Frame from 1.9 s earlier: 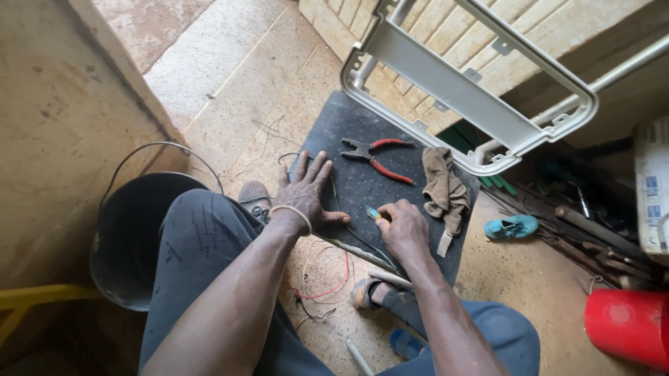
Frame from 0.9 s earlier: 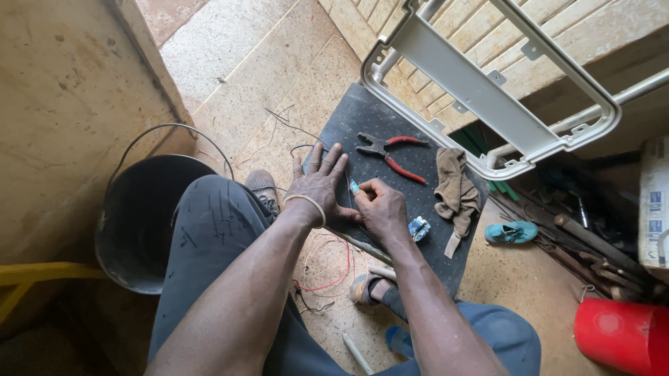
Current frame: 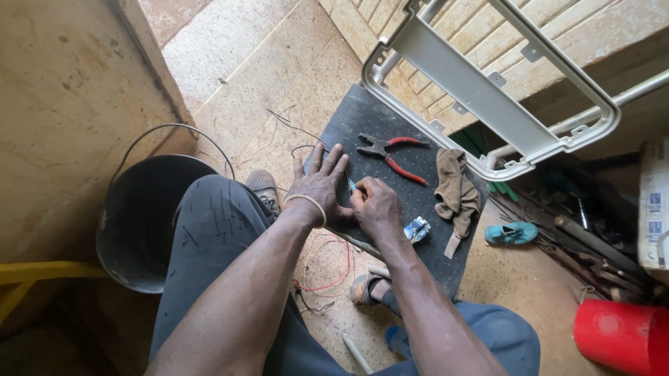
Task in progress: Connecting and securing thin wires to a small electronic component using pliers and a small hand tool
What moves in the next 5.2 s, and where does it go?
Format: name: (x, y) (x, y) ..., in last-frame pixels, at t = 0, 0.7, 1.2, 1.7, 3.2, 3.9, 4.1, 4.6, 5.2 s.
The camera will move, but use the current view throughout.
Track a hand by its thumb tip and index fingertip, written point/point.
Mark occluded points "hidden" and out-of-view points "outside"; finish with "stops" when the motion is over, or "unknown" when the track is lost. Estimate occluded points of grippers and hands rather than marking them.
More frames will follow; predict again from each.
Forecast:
small blue razor blade: (352, 187) (354, 182) (354, 181) (354, 182) (375, 235) (378, 236) (379, 211) (359, 186) (357, 188)
right hand: (356, 194)/(355, 191) (357, 191)/(357, 188) (358, 191)/(358, 187) (358, 191)/(357, 187) (379, 245)/(378, 243) (383, 244)/(383, 248) (383, 220)/(383, 216) (363, 193)/(364, 182) (359, 197)/(358, 185)

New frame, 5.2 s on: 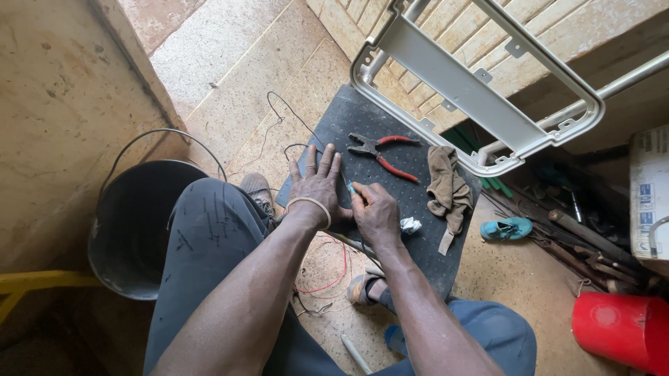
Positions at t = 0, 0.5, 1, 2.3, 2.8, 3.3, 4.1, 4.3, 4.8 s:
small blue razor blade: (351, 188) (352, 191) (352, 195) (355, 203) (356, 202) (354, 200) (354, 203) stops
left hand: (360, 219)/(336, 156) (360, 219)/(337, 156) (360, 218)/(336, 155) (359, 221)/(336, 155) (356, 219)/(342, 165) (357, 225)/(342, 176) stops
right hand: (354, 197)/(352, 185) (355, 200)/(351, 188) (355, 203)/(352, 192) (358, 210)/(354, 199) (359, 210)/(355, 200) (359, 206)/(352, 197) (358, 209)/(355, 198) (358, 211)/(355, 200) (360, 214)/(357, 204)

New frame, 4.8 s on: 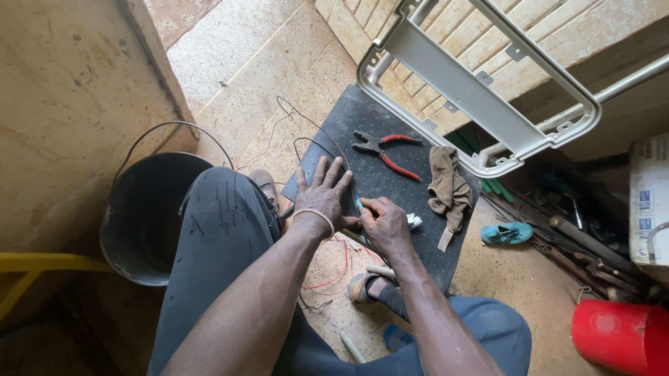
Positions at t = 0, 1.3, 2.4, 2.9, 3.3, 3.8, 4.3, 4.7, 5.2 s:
small blue razor blade: (360, 205) (361, 217) (361, 217) (364, 224) (365, 230) (365, 234) (367, 236) (366, 229) (365, 212)
left hand: (360, 225)/(348, 174) (354, 210)/(347, 178) (359, 202)/(349, 171) (358, 202)/(349, 171) (359, 202)/(349, 171) (359, 201)/(350, 170) (359, 201)/(348, 170) (357, 190)/(343, 155) (356, 184)/(350, 169)
right hand: (362, 211)/(360, 201) (365, 224)/(361, 214) (365, 227)/(361, 217) (368, 231)/(363, 222) (369, 236)/(365, 227) (369, 240)/(365, 230) (371, 242)/(367, 234) (370, 235)/(365, 226) (370, 221)/(363, 211)

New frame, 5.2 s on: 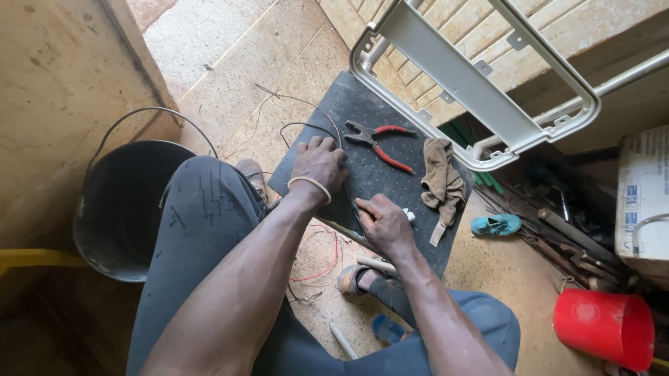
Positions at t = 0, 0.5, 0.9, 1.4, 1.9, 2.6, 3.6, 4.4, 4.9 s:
thin black wire: (340, 142) (340, 144) (339, 144) (340, 144) (340, 144) (340, 146) (325, 138) (338, 148) (337, 146)
left hand: (346, 176)/(341, 160) (350, 189)/(344, 161) (350, 190)/(343, 160) (351, 190)/(344, 159) (352, 190)/(343, 160) (352, 190)/(344, 159) (340, 184)/(334, 156) (352, 220)/(346, 173) (351, 219)/(343, 171)
right hand: (361, 214)/(354, 204) (361, 210)/(354, 198) (361, 213)/(354, 203) (362, 217)/(356, 205) (363, 220)/(357, 208) (365, 225)/(360, 213) (356, 201)/(349, 190) (363, 200)/(356, 190) (358, 202)/(355, 191)

